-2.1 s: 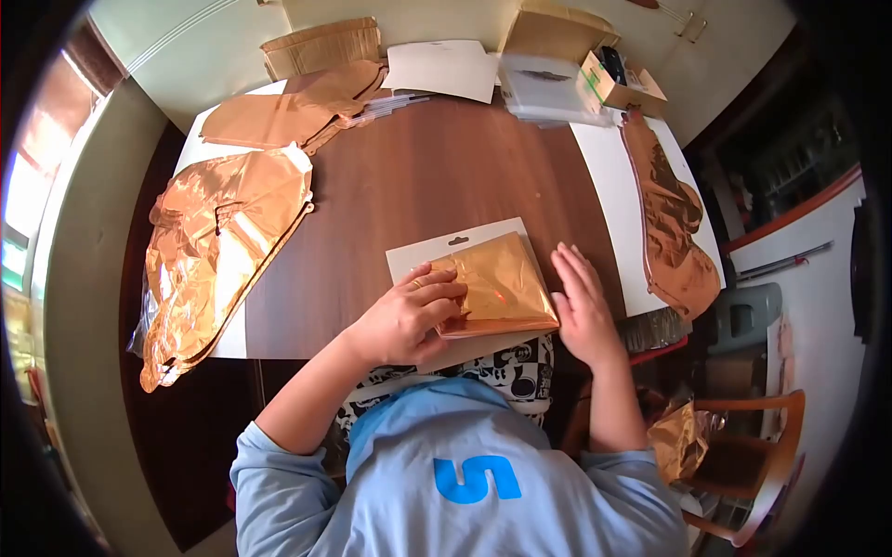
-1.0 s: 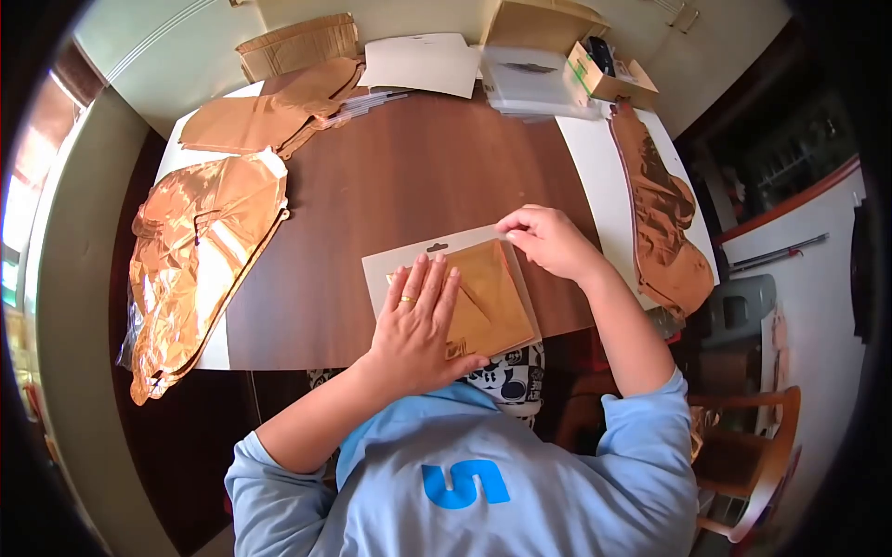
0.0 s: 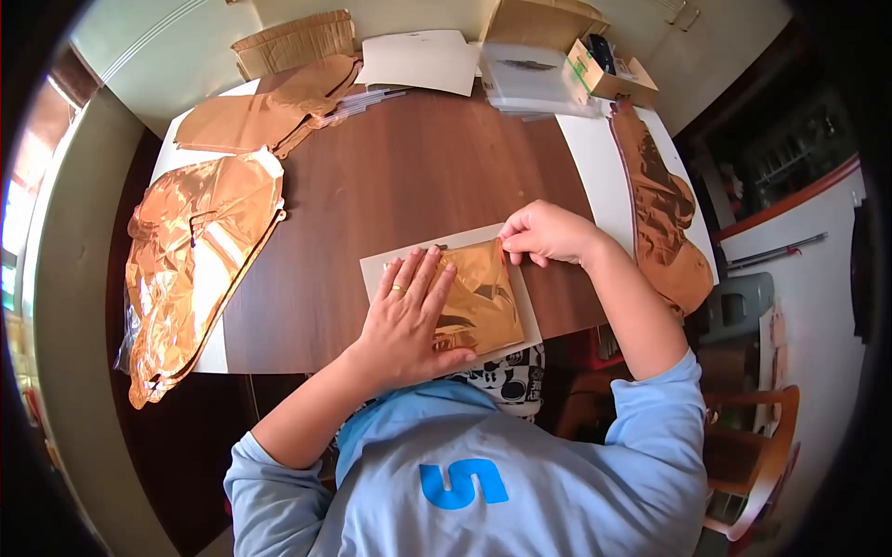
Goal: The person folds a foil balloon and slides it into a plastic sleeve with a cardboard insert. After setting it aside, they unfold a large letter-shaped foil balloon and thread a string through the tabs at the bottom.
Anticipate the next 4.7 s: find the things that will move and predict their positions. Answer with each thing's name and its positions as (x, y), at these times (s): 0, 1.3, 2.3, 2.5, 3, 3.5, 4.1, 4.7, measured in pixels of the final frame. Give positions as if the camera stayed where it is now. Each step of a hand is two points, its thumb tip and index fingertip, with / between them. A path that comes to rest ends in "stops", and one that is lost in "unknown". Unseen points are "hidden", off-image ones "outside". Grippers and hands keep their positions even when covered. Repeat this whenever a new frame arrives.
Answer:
folded gold foil balloon: (463, 301) (453, 306) (441, 307) stops
white cardboard insert with hang slot: (454, 241) (450, 242) (425, 248) stops
left hand: (472, 355)/(448, 267) (471, 350)/(446, 266) (373, 281)/(385, 252) (374, 267)/(390, 245) (379, 273)/(388, 251) (384, 278)/(387, 253) (382, 270)/(389, 272) (389, 269)/(388, 277)
right hand: (504, 244)/(502, 250) (458, 295)/(470, 238) (457, 306)/(473, 242) unknown

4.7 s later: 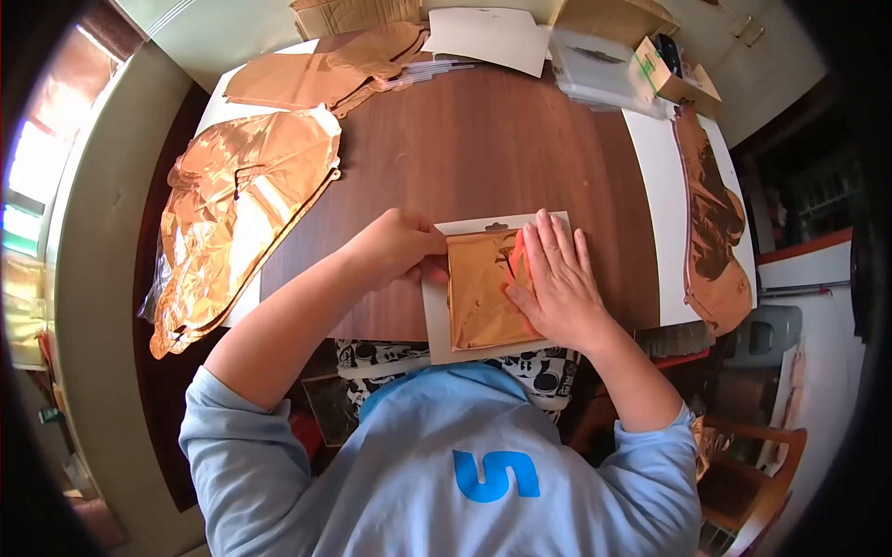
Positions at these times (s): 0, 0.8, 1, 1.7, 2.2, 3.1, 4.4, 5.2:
folded gold foil balloon: (498, 287) (496, 289) (493, 289) (493, 288) (489, 292) (500, 285) (479, 287) (479, 287)
white cardboard insert with hang slot: (486, 224) (486, 224) (486, 224) (486, 224) (479, 229) (509, 225) (479, 228) (483, 226)
left hand: (445, 242)/(443, 250) (453, 259)/(442, 234) (450, 262)/(438, 231) (476, 315)/(462, 249) (449, 309)/(441, 222) (499, 319)/(490, 244) (430, 385)/(457, 342) (467, 308)/(460, 248)

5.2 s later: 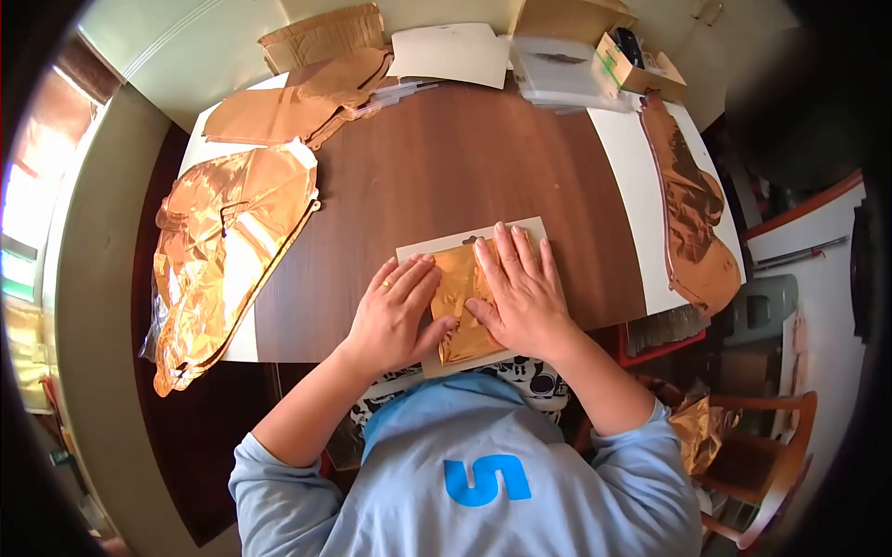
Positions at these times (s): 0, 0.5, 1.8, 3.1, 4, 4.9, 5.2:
folded gold foil balloon: (461, 299) (483, 306) (619, 286) (576, 316) (608, 276) (601, 330) (537, 388)
white cardboard insert with hang slot: (459, 241) (492, 236) (593, 226) (542, 265) (574, 226) (548, 301) (475, 377)
clear plastic sleeve with warning text: hidden hidden hidden hidden (581, 69) (552, 166) (492, 240)
left hand: (451, 321)/(438, 264) (480, 318)/(467, 250) (556, 75)/(547, 72) (542, 260)/(517, 280) (566, 77)/(560, 70) (542, 194)/(535, 188) (483, 292)/(477, 270)
right hand: (471, 303)/(485, 240) (516, 290)/(521, 257) (652, 319)/(641, 299) (619, 323)/(600, 321) (647, 295)/(634, 292) (648, 339)/(639, 346) (577, 384)/(578, 398)

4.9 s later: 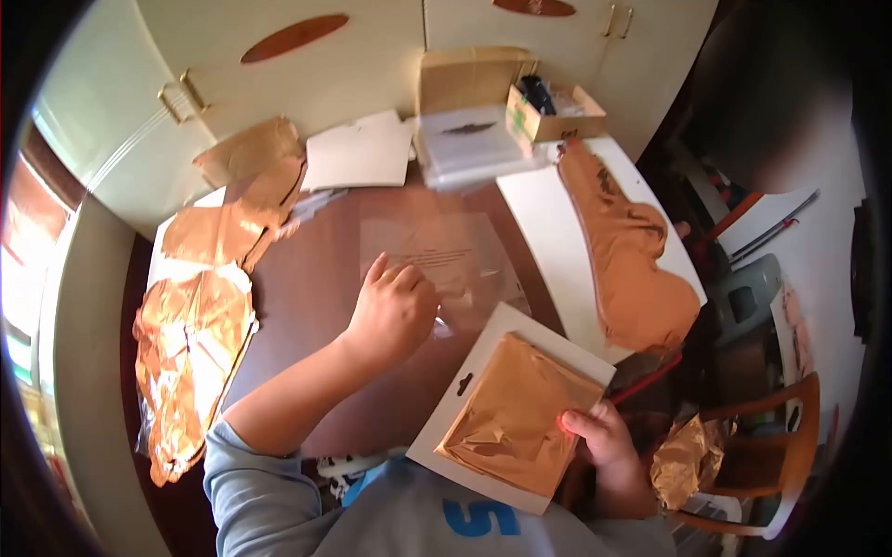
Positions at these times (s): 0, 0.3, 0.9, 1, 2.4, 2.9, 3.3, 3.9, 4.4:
folded gold foil balloon: (517, 414) (468, 468) (458, 476) (460, 476) (448, 446) (434, 441) (426, 443) (421, 440) (397, 449)
white cardboard insert with hang slot: (460, 394) (410, 464) (402, 473) (404, 473) (422, 388) (414, 384) (407, 386) (408, 377) (378, 388)
clear plastic sleeve with warning text: (440, 267) (397, 347) (380, 364) (382, 362) (366, 372) (363, 357) (364, 362) (363, 362) (338, 368)
left hand: (434, 297)/(427, 294) (398, 393)/(388, 375) (382, 397)/(376, 391) (381, 393)/(376, 387) (378, 429)/(377, 424) (371, 421)/(366, 419) (370, 419)/(362, 415) (381, 437)/(374, 431) (307, 427)/(307, 397)
right hand: (569, 414)/(563, 420) (507, 462)/(512, 473) (497, 469)/(503, 482) (499, 469)/(505, 482) (486, 462)/(484, 474) (468, 462)/(459, 465) (460, 464)/(452, 464) (450, 463)/(440, 459) (436, 469)/(426, 469)

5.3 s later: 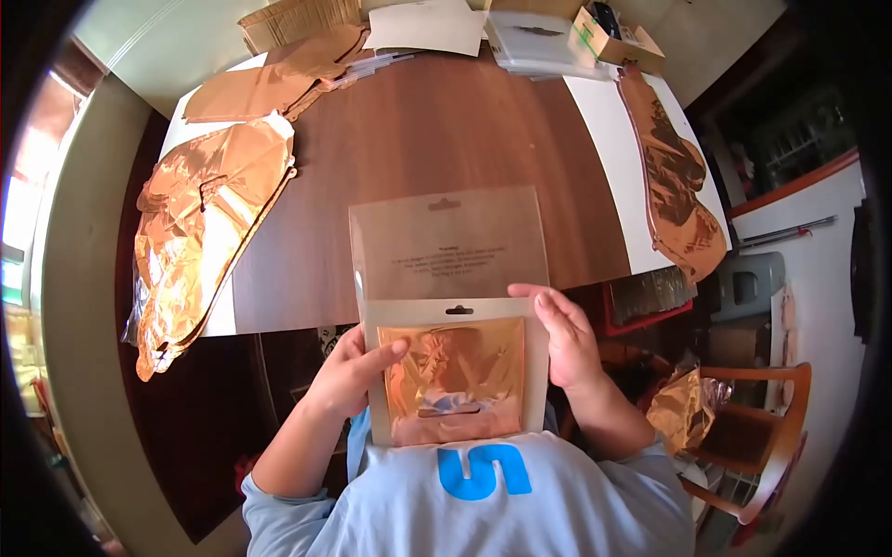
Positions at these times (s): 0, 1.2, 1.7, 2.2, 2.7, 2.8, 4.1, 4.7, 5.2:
folded gold foil balloon: (453, 379) (451, 362) (459, 345) (451, 295) (460, 285) (462, 280) (446, 262) (452, 271) (443, 255)
white cardboard insert with hang slot: (446, 309) (437, 299) (445, 277) (433, 234) (449, 218) (456, 209) (423, 207) (442, 201) (433, 194)
clear plastic sleeve with warning text: (449, 273) (451, 346) (459, 339) (451, 289) (454, 277) (456, 271) (446, 258) (443, 262) (440, 252)
left hand: (403, 345)/(416, 328) (384, 351)/(395, 333) (397, 390)/(368, 328) (419, 370)/(378, 302) (450, 271)/(411, 217) (466, 255)/(432, 204) (434, 346)/(414, 269) (451, 259)/(418, 194) (435, 307)/(405, 225)
right hand: (544, 300)/(514, 293) (522, 343)/(507, 324) (527, 371)/(538, 319) (513, 357)/(542, 288) (497, 340)/(481, 327) (486, 331)/(465, 328) (478, 327)/(463, 328) (470, 329)/(456, 322) (470, 317)/(457, 316)

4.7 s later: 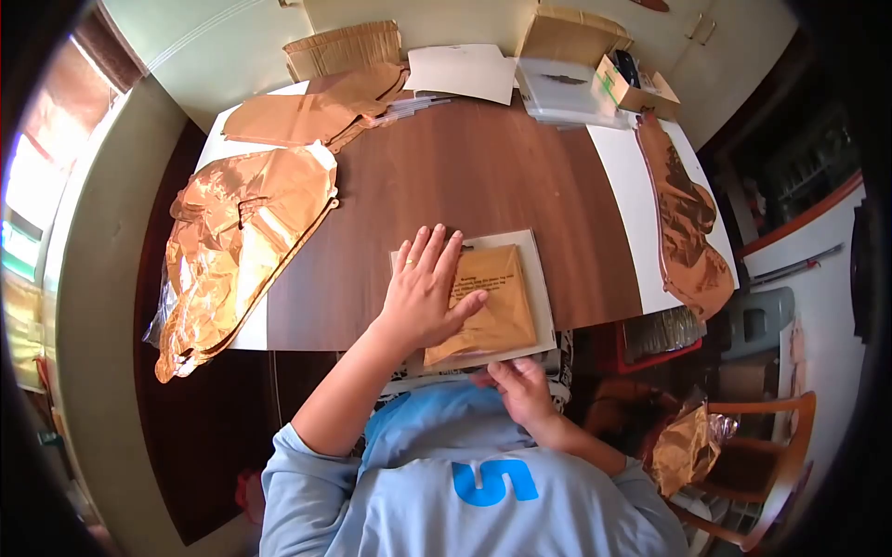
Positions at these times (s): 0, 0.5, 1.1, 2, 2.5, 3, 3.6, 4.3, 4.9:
folded gold foil balloon: (482, 306) (474, 292) (460, 278) (451, 273) stops
white cardboard insert with hang slot: (477, 242) (468, 235) (461, 225) (430, 225) (455, 218) (458, 220) stops
clear plastic sleeve with warning text: (474, 298) (472, 289) (461, 276) (451, 272) (453, 271) stops
thin white plastic straw: hidden hidden hidden (393, 106) (488, 191) (516, 334) (522, 315) (527, 340) (523, 336)
left hand: (483, 296)/(455, 234) (465, 338)/(444, 263) (446, 350)/(456, 306) (441, 347)/(453, 312) (442, 350)/(458, 307) (482, 329)/(486, 319) (480, 335)/(481, 322) (494, 352)/(517, 323) (492, 355)/(518, 323)
right hand: (495, 360)/(481, 353) (495, 349)/(482, 348) (549, 344)/(566, 324) (403, 115)/(407, 118) (502, 196)/(503, 189) (545, 346)/(549, 341) (534, 317)/(540, 304) (545, 347)/(550, 342) (545, 344)/(551, 345)

